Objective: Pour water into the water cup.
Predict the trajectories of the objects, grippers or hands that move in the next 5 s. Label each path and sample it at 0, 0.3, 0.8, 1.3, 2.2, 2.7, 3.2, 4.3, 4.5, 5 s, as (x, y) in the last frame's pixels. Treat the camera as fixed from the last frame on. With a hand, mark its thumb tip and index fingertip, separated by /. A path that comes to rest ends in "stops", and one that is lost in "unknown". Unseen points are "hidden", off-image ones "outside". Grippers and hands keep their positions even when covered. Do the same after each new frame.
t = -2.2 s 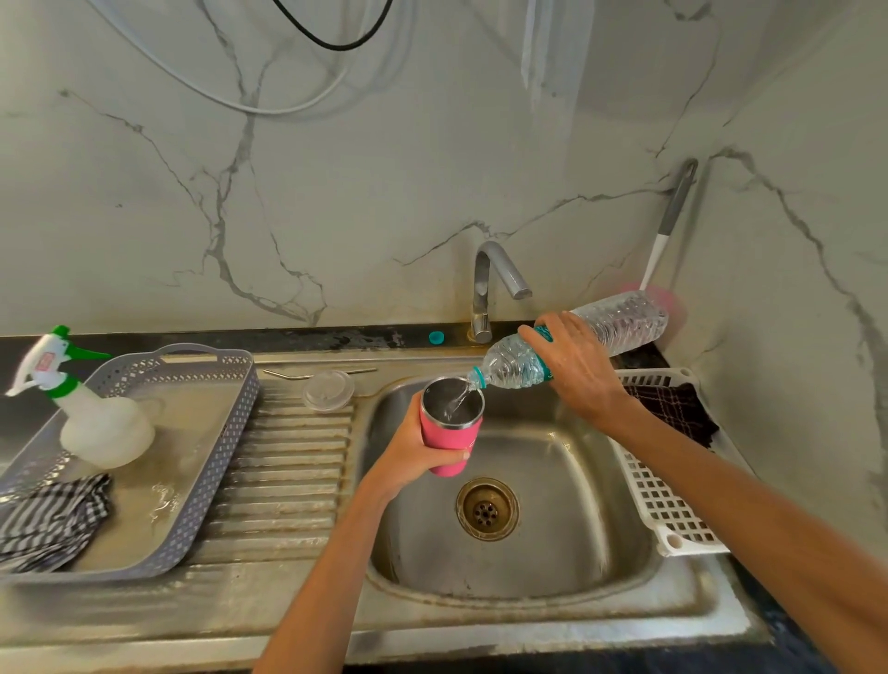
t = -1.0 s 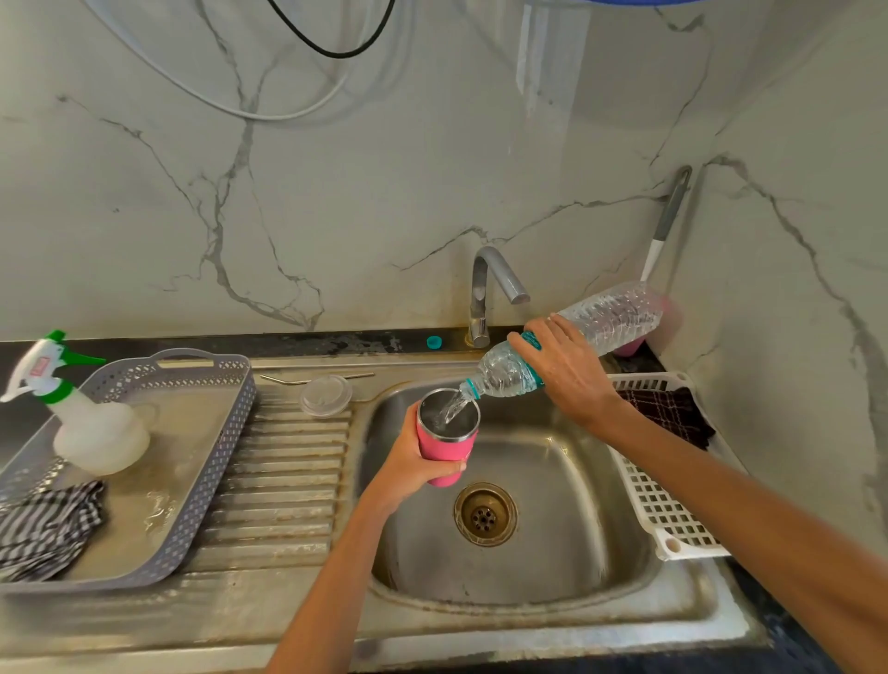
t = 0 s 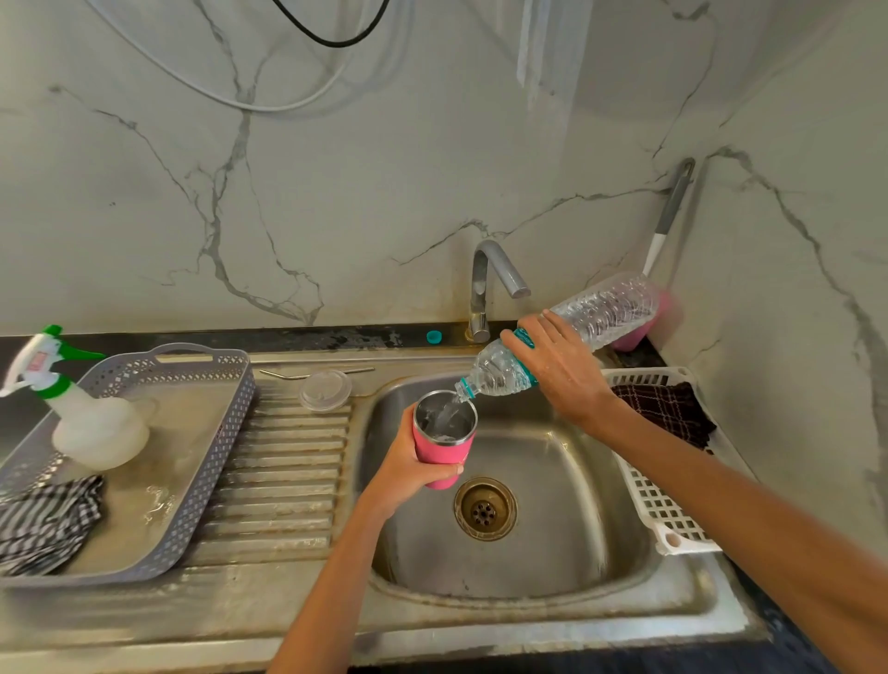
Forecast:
pink steel tumbler: (444, 438) (441, 439) (433, 437) (402, 435) (311, 427) (288, 431) stops
clear plastic water bottle: (561, 335) (559, 336) (553, 344) (511, 371) (466, 421) (451, 421) (455, 428) (410, 387) (399, 376) (402, 364)
left hand: (465, 475)/(439, 408) (461, 477)/(436, 409) (456, 475)/(428, 406) (431, 473)/(395, 401) (343, 461)/(300, 403) (324, 460)/(275, 404) (324, 460)/(232, 422) (441, 420)/(397, 383) (425, 409)/(388, 372) (428, 397)/(392, 362)
right hand: (550, 394)/(514, 337) (548, 392)/(515, 336) (546, 394)/(513, 339) (477, 395)/(480, 338) (438, 427)/(468, 374) (422, 431)/(452, 378) (423, 435)/(456, 384) (445, 322)/(431, 334) (448, 333)/(439, 327) (432, 343)/(423, 326)

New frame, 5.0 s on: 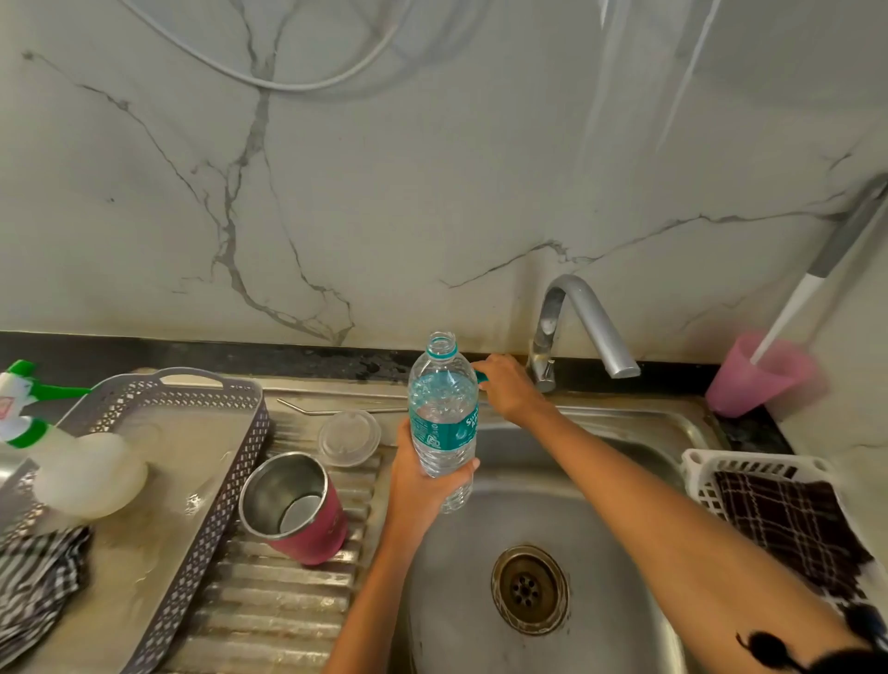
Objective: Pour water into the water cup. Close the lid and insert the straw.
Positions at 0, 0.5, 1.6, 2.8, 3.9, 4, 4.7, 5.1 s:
clear plastic water bottle: (444, 422) (446, 449) (530, 582) (487, 536) (476, 305) stops
teal bottle cap: (480, 377) (488, 378) (586, 547) (485, 427) (484, 222) stops
left hand: (474, 469)/(431, 420) (479, 495)/(432, 442) (553, 626)/(512, 537) (528, 590)/(465, 499) (486, 348)/(457, 293) (486, 348)/(456, 294) (424, 540)/(418, 518) (331, 565)/(267, 569)
right hand: (481, 383)/(470, 360) (480, 383)/(485, 370) (555, 522)/(562, 476) (501, 634)/(502, 525) (456, 361)/(476, 322) (454, 361)/(475, 321) (449, 478)/(449, 444) (402, 506)/(399, 479)

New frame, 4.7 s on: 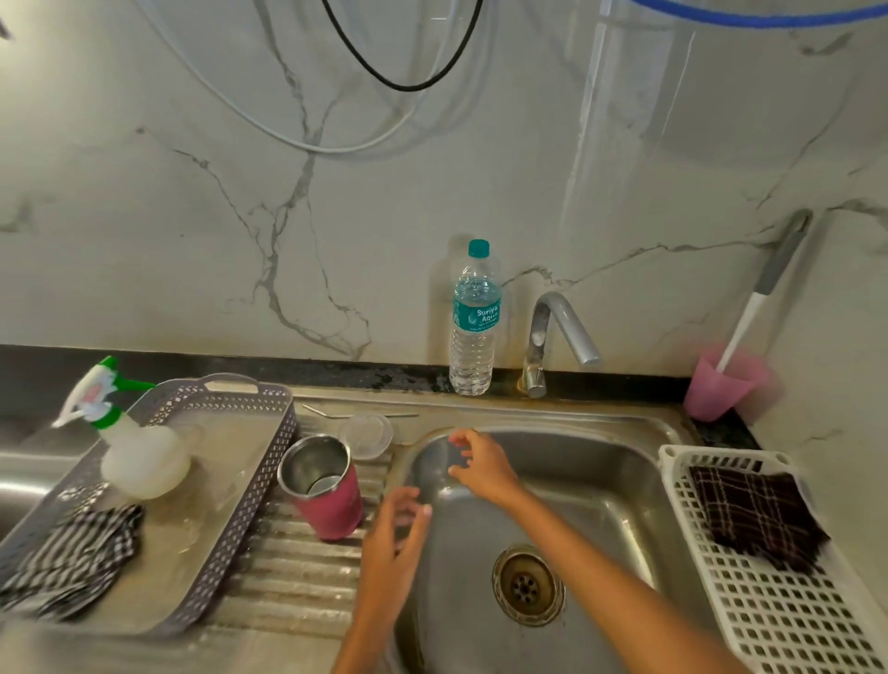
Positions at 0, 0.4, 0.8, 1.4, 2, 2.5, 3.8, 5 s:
pink steel tumbler: (322, 486) (322, 486) (325, 478) (327, 472) (384, 496) (485, 521) (567, 523) (552, 527)
clear plastic tumbler lid: (365, 435) (365, 435) (372, 436) (366, 435) (449, 437) (496, 476) (577, 473) (561, 480)
left hand: (429, 512)/(424, 493) (350, 533)/(295, 536) (367, 493)/(304, 457) (366, 492)/(306, 455) (424, 528)/(371, 471) (527, 555)/(477, 476) (623, 548)/(570, 471) (594, 561)/(548, 472)
right hand: (452, 470)/(453, 442) (410, 492)/(408, 470) (368, 458)/(381, 418) (349, 463)/(366, 414) (435, 486)/(445, 396) (495, 534)/(480, 435) (551, 526)/(589, 434) (553, 555)/(557, 442)

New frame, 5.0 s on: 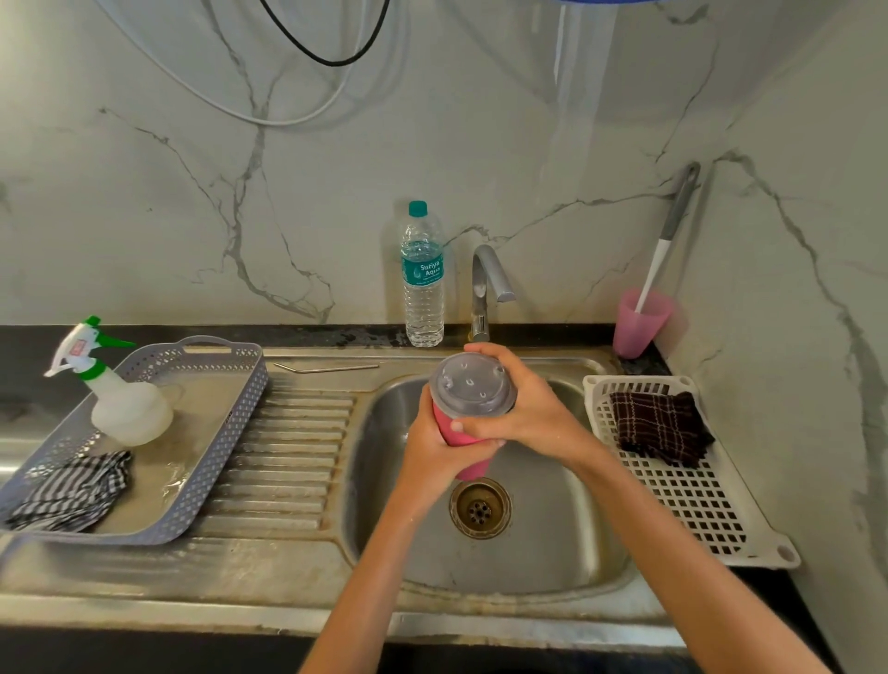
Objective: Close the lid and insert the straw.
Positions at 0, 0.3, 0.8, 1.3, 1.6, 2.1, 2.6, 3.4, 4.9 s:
pink steel tumbler: (468, 424) (449, 426) (424, 419) (432, 413) (430, 416) (408, 415) (325, 382) (319, 373) (447, 424)
clear plastic tumbler lid: (472, 385) (448, 386) (419, 379) (426, 372) (426, 377) (405, 382) (317, 357) (313, 349) (445, 390)
bent metal straw: (325, 370) (325, 370) (325, 370) (325, 370) (325, 370) (325, 370) (325, 370) (298, 343) (483, 376)
left hand: (498, 445)/(461, 379) (479, 419)/(441, 384) (454, 432)/(405, 376) (463, 423)/(419, 377) (461, 423)/(410, 373) (442, 423)/(391, 370) (358, 384)/(306, 348) (351, 376)/(301, 341) (485, 439)/(431, 378)
right hand: (455, 432)/(464, 352) (412, 415)/(463, 352) (406, 420)/(403, 345) (399, 403)/(421, 340) (412, 420)/(420, 348) (414, 408)/(410, 341) (369, 351)/(359, 350) (350, 357)/(350, 360) (494, 393)/(479, 364)

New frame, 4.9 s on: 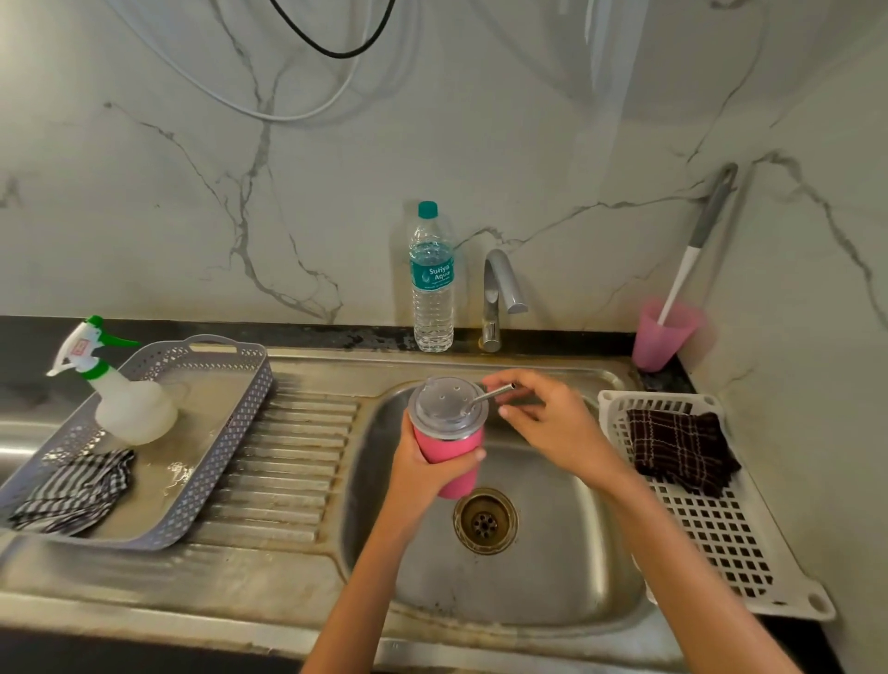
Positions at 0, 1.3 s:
pink steel tumbler: (450, 442) (352, 353)
clear plastic tumbler lid: (448, 406) (350, 328)
bent metal straw: (488, 395) (322, 283)
left hand: (488, 460)/(434, 392) (352, 367)/(343, 320)
right hand: (499, 413)/(484, 381) (340, 369)/(366, 331)

